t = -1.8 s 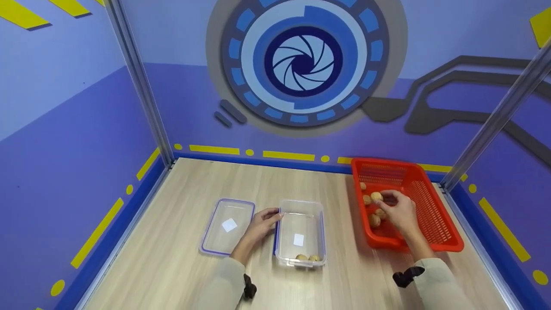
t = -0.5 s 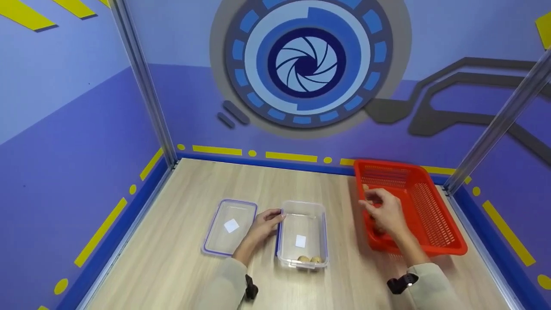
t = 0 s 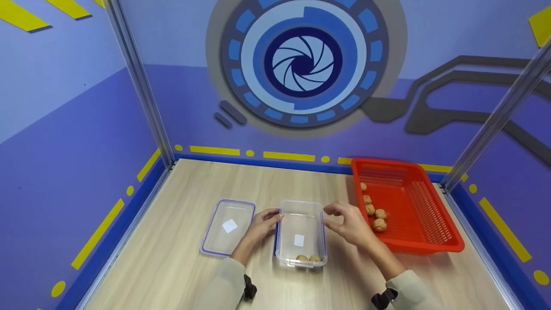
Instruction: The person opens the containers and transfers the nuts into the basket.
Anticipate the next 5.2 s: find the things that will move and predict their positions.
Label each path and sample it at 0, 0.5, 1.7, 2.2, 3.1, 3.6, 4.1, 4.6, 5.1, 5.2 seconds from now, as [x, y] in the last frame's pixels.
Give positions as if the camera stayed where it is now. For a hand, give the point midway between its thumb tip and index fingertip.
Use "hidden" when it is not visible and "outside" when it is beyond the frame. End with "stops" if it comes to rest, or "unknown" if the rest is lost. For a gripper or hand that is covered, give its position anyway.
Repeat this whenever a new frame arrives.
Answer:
walnut: [301, 258] [301, 258] [301, 258] [301, 258] [300, 255] [300, 251] [306, 237] [333, 214] [365, 199] [369, 199]
right hand: [326, 219] [310, 242] [304, 256] [304, 257] [304, 257] [302, 254] [308, 241] [336, 219] [369, 204] [373, 204]

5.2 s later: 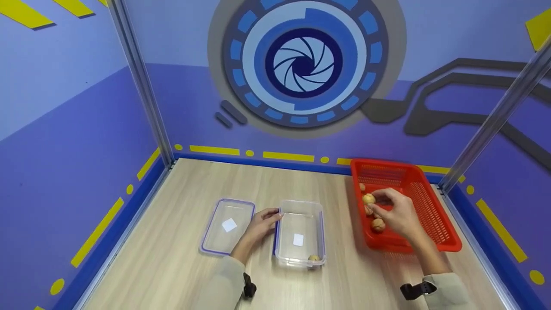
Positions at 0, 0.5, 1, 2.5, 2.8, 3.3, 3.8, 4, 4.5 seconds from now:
walnut: [368, 199] [376, 205] [374, 208] hidden hidden [369, 216] stops
right hand: [372, 203] [380, 208] [378, 210] [361, 210] [337, 215] [316, 234] [313, 247] [313, 250] [310, 254]

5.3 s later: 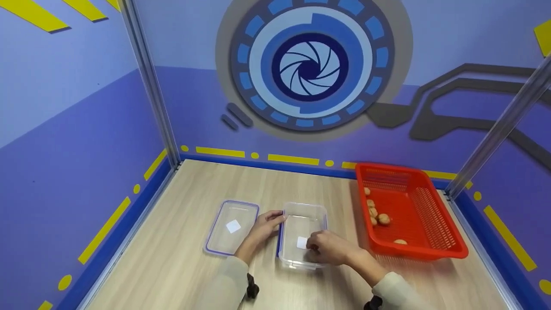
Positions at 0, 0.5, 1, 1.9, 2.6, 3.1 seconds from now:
walnut: [312, 254] [314, 238] [332, 217] [382, 203] [384, 212] [385, 230]
right hand: [313, 255] [314, 239] [333, 220] [385, 205] [388, 212] [389, 211]

